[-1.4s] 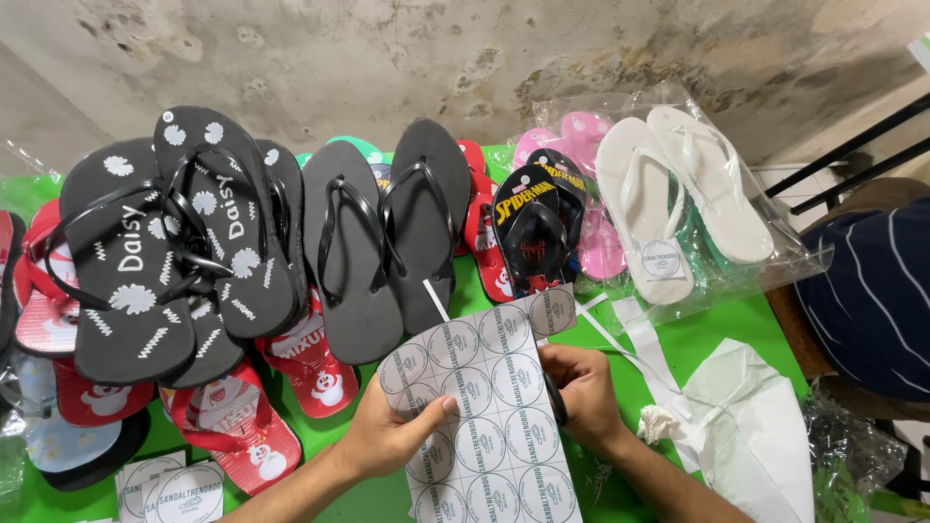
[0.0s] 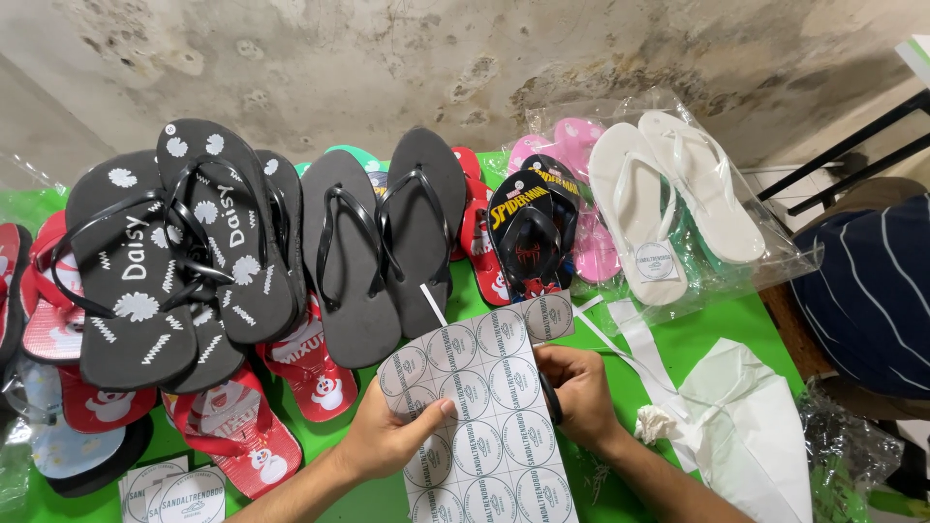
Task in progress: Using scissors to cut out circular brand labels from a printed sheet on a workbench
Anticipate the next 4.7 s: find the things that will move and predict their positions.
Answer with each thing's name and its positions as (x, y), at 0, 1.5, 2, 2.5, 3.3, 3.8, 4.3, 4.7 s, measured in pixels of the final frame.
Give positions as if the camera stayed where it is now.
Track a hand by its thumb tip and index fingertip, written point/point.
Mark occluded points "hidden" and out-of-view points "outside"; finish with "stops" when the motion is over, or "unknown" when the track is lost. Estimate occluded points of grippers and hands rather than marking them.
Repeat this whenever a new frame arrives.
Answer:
left hand: (451, 397)/(456, 403) (452, 402)/(454, 408) (454, 401)/(450, 416) (456, 403)/(451, 422) (455, 408)/(449, 422) (453, 407)/(450, 416) stops

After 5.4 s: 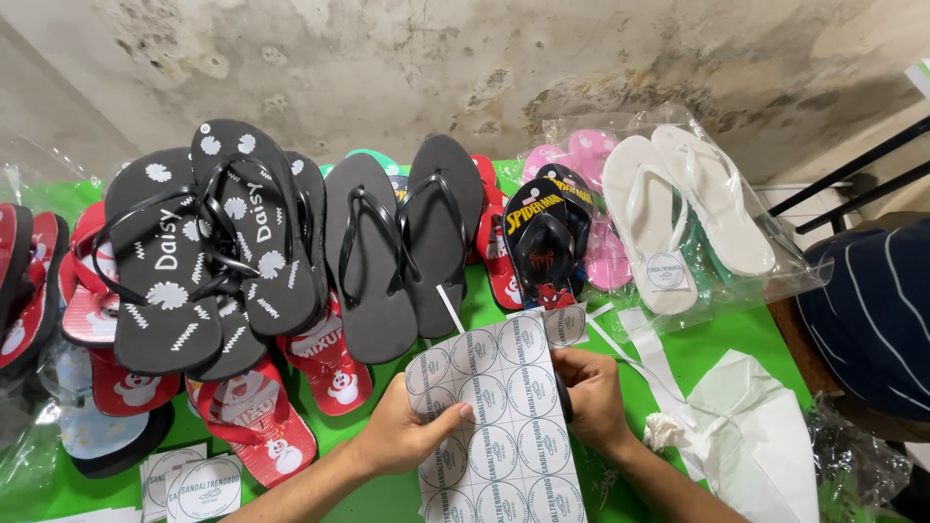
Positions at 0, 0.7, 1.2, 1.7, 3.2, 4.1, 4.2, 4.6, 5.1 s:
printed sheet of circular labels: (493, 426) (491, 425) (489, 423) (488, 422) (467, 309) (474, 307) (472, 308) (462, 299) (463, 304)
black-handled scissors: (562, 392) (562, 390) (564, 387) (575, 360) (541, 381) (526, 471) (516, 449) (510, 432) (506, 435)
left hand: (469, 401)/(480, 385) (466, 402)/(456, 417) (466, 401)/(467, 404) (465, 403)/(472, 383) (461, 388)/(449, 388) (447, 373)/(449, 391) (453, 373)/(455, 417) (450, 364)/(451, 413) (452, 373)/(447, 413)
right hand: (531, 398)/(522, 362) (529, 398)/(521, 364) (525, 399)/(525, 364) (541, 372)/(553, 359) (508, 392)/(518, 377) (532, 515)/(516, 492) (520, 483)/(503, 469) (504, 469)/(498, 448) (484, 470)/(491, 448)

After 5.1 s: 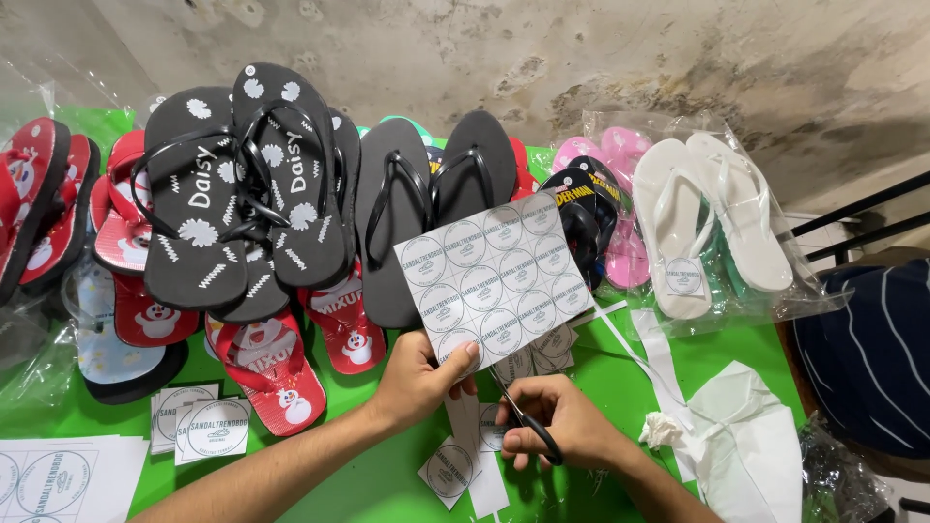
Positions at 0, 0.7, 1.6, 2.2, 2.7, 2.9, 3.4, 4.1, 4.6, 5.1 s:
left hand: (475, 347)/(465, 386) (486, 360)/(480, 400) (486, 359)/(478, 399) (486, 359)/(478, 399) (485, 359)/(477, 396) (486, 359)/(476, 398) (485, 358)/(475, 399) (482, 357)/(474, 395) (487, 363)/(476, 390) (487, 362)/(475, 389)
right hand: (497, 445)/(503, 426) (496, 433)/(501, 418) stops

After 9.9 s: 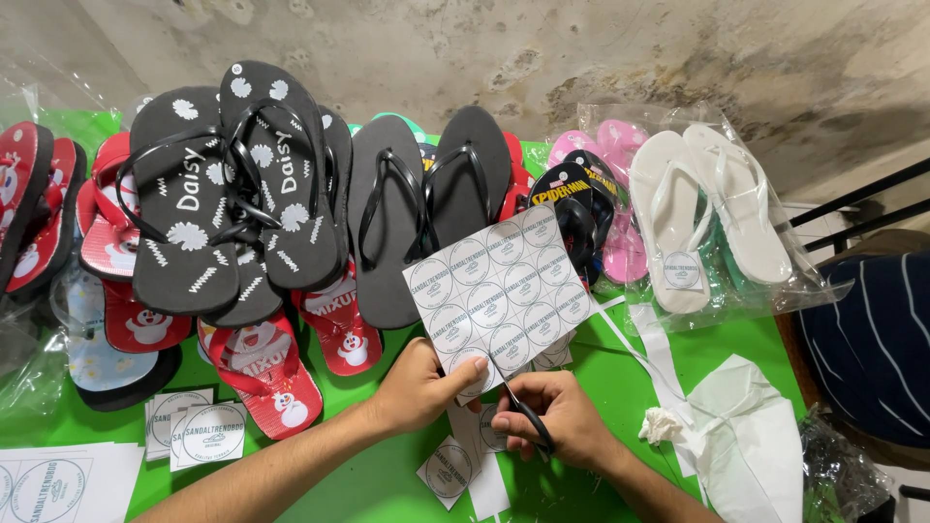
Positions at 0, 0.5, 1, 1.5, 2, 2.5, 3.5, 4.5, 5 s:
left hand: (484, 362)/(473, 390) (483, 362)/(474, 383) (483, 361)/(471, 388) (476, 355)/(446, 385) (479, 358)/(458, 394) (480, 361)/(464, 399) (481, 360)/(465, 400) (477, 356)/(482, 359) (477, 358)/(487, 349)
right hand: (493, 424)/(502, 417) (492, 423)/(503, 418) (491, 423)/(502, 418) (491, 423)/(503, 420) (494, 426)/(503, 417) (493, 428)/(501, 419) (493, 426)/(504, 417) (493, 430)/(505, 417) (492, 428)/(494, 394)

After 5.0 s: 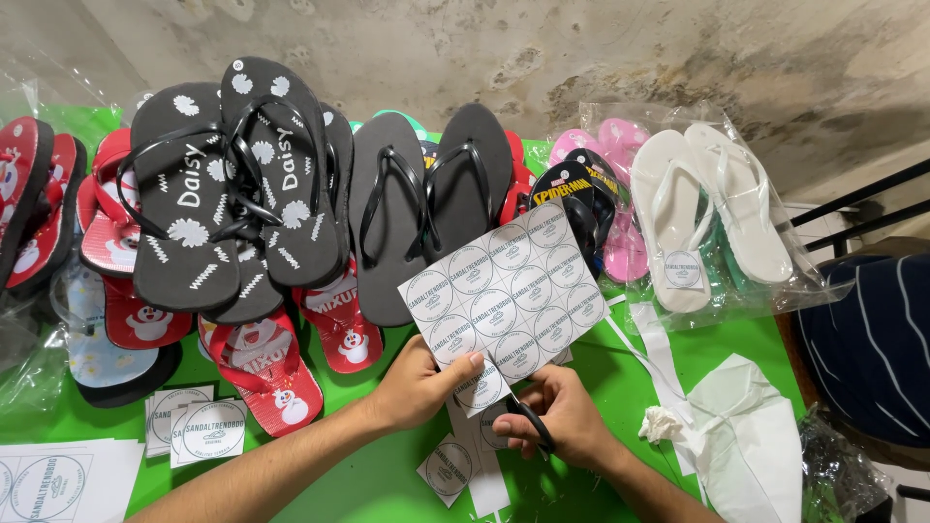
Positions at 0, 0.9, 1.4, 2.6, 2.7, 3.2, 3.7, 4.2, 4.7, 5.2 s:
printed sheet of circular labels: (503, 305) (502, 305) (502, 306) (500, 307) (499, 310) (494, 298) (461, 279) (419, 252) (425, 267) (430, 276)
black-handled scissors: (516, 402) (516, 402) (517, 403) (516, 405) (517, 404) (521, 410) (529, 381) (542, 374) (522, 401) (520, 396)
left hand: (478, 356)/(488, 348) (479, 356)/(487, 344) (480, 357)/(492, 350) (481, 362)/(494, 340) (472, 358)/(483, 330) (468, 365)/(476, 364) (445, 337)/(458, 378) (452, 336)/(482, 376) (460, 330)/(473, 363) (479, 353)/(480, 399)
right hand: (493, 427)/(494, 392) (492, 427)/(498, 408) (493, 428)/(498, 409) (492, 427)/(501, 418) (492, 429)/(500, 421) (499, 446)/(534, 415) (507, 406)/(518, 378) (514, 395)/(522, 371) (509, 427)/(506, 413) (507, 422)/(503, 405)

